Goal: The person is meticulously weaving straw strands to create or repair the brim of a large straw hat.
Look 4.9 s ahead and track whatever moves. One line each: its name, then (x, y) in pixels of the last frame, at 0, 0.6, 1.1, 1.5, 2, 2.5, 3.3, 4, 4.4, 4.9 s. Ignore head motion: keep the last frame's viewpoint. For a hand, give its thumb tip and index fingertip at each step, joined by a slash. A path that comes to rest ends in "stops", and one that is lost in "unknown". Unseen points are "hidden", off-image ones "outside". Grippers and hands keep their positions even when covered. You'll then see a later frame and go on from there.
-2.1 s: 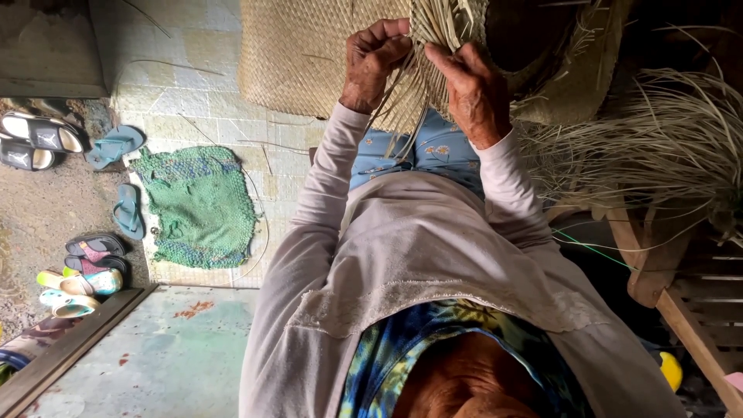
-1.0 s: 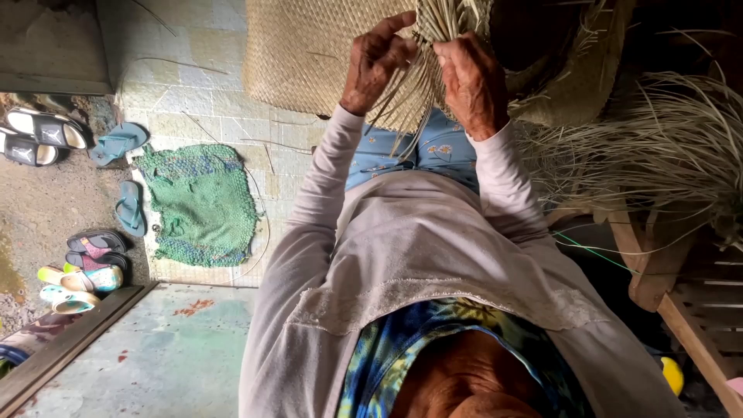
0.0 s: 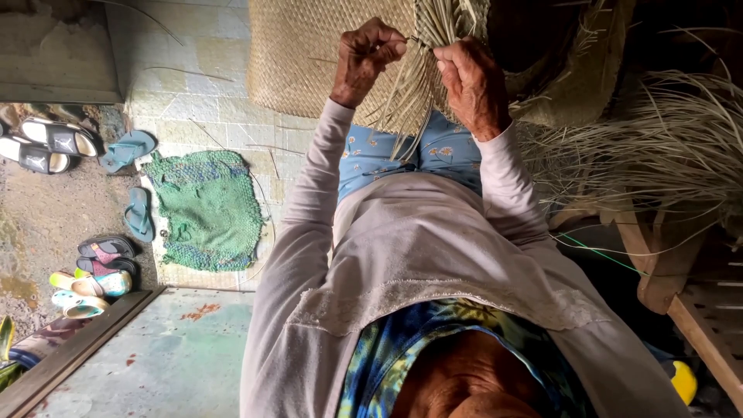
woven straw hat with unfinished brim: (509, 44) (509, 44) (507, 42) (507, 43) (510, 43) (507, 44) (502, 38) (505, 40) (508, 44) (519, 16)
left hand: (405, 44)/(401, 48) (414, 40)/(411, 40) (422, 35)/(416, 34) (420, 55)/(413, 85) (421, 41)/(420, 58) (416, 40)/(418, 43) (411, 52)/(411, 39) (418, 51)/(417, 43) (418, 53)/(414, 49) (422, 51)/(421, 38)
right hand: (443, 59)/(442, 55) (444, 59)/(442, 57) (448, 58)/(439, 58) (445, 61)/(440, 61) (453, 79)/(430, 46) (501, 108)/(482, 85) (461, 77)/(440, 61) (461, 75)/(438, 54) (457, 72)/(437, 56) (455, 73)/(438, 47)

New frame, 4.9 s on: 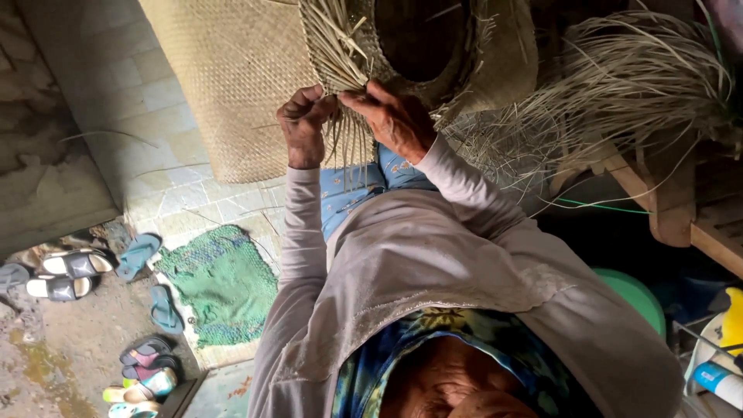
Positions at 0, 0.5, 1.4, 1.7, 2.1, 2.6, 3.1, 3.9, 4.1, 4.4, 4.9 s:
left hand: (331, 99)/(325, 90) (331, 106)/(323, 95) (320, 112)/(319, 115) (320, 118)/(316, 116) (328, 102)/(322, 101) (327, 102)/(320, 103) (328, 100)/(322, 98) (326, 101)/(316, 95) (322, 101)/(295, 94) (337, 102)/(339, 133) (332, 96)/(334, 110)
right hand: (368, 107)/(343, 92) (362, 105)/(347, 95) (365, 105)/(358, 104) (368, 106)/(359, 104) (364, 105)/(353, 100) (362, 106)/(352, 103) (362, 104)/(352, 103) (361, 105)/(352, 104) (357, 107)/(351, 102) (360, 107)/(354, 107) (370, 117)/(342, 97)

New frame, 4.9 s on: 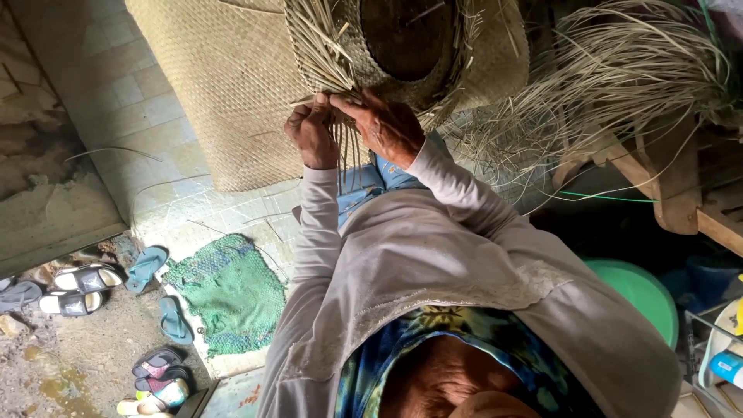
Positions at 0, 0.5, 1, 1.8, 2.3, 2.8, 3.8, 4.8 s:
woven straw hat with unfinished brim: (383, 44) (382, 57) (389, 67) stops
left hand: (323, 95)/(326, 109) (320, 98)/(320, 102) (322, 108)/(315, 95) (321, 110)/(318, 97) (324, 109)/(321, 99) (330, 109)/(318, 96) (326, 105)/(319, 95) (331, 108)/(320, 93)
right hand: (362, 114)/(333, 95) (419, 125)/(394, 115) (374, 118)/(341, 114) (370, 111)/(341, 100) stops

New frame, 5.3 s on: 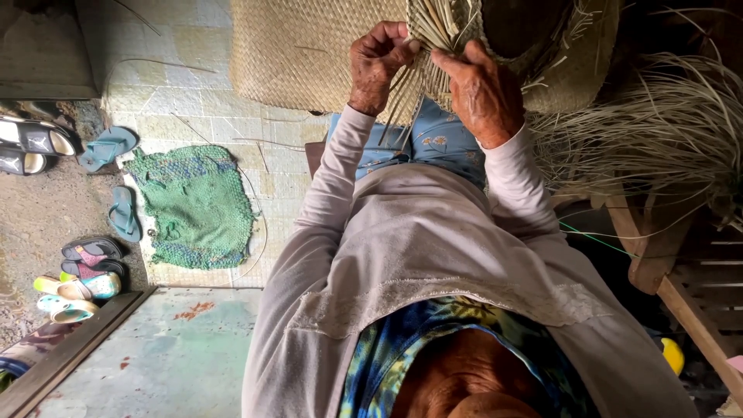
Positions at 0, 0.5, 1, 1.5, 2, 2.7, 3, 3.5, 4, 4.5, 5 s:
woven straw hat with unfinished brim: (503, 39) (511, 9) (505, 23) (502, 39) (497, 33) (503, 19) (503, 21) (500, 31) stops
left hand: (417, 44)/(410, 35) (419, 44)/(413, 43) (410, 48)/(408, 36) (405, 48)/(408, 37) (405, 48)/(406, 35) (403, 45)/(402, 47) (401, 48)/(400, 50) (405, 49)/(404, 43) (403, 50)/(412, 49) (382, 70)/(382, 69) (395, 50)/(396, 47)
right hand: (457, 71)/(435, 47) (454, 66)/(437, 50) (451, 66)/(434, 49) (448, 67)/(431, 50) (437, 71)/(422, 42) (448, 64)/(424, 51) (444, 65)/(425, 51) (447, 64)/(423, 52) (440, 65)/(428, 62) stops

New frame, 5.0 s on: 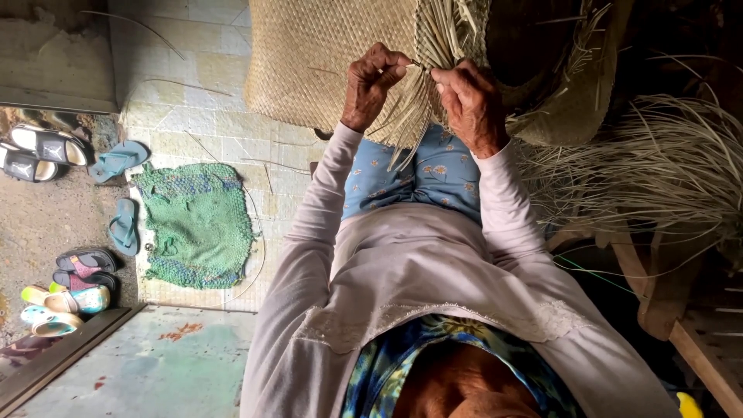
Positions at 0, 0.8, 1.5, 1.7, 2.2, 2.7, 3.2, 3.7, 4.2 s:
woven straw hat with unfinished brim: (509, 53) (507, 54) (507, 56) (508, 57) (509, 60) (506, 61) (502, 65) stops
left hand: (405, 67)/(407, 63) (405, 66)/(405, 62) (405, 65)/(405, 64) (413, 64)/(409, 61) (428, 65)/(417, 94) (420, 60)/(421, 72) (417, 61)/(416, 68) (415, 70)/(416, 67) (413, 75)/(412, 61)
right hand: (448, 81)/(435, 74) (445, 82)/(433, 74) (444, 82)/(434, 74) (443, 81)/(434, 74) (441, 85)/(438, 83) (448, 93)/(428, 69) (496, 135)/(482, 113) (479, 118)/(466, 108) (468, 100)/(442, 78)

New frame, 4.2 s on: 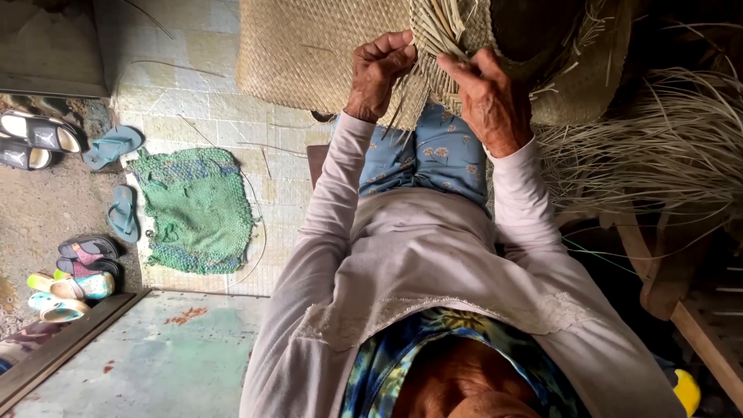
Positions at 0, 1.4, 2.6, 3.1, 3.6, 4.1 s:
left hand: (411, 51)/(410, 35) (418, 51)/(419, 36) (415, 53)/(415, 34) (414, 44)/(420, 45) (410, 53)/(406, 53) (415, 46)/(410, 46)
right hand: (470, 77)/(442, 54) (461, 67)/(437, 52) (448, 57)/(433, 50) stops

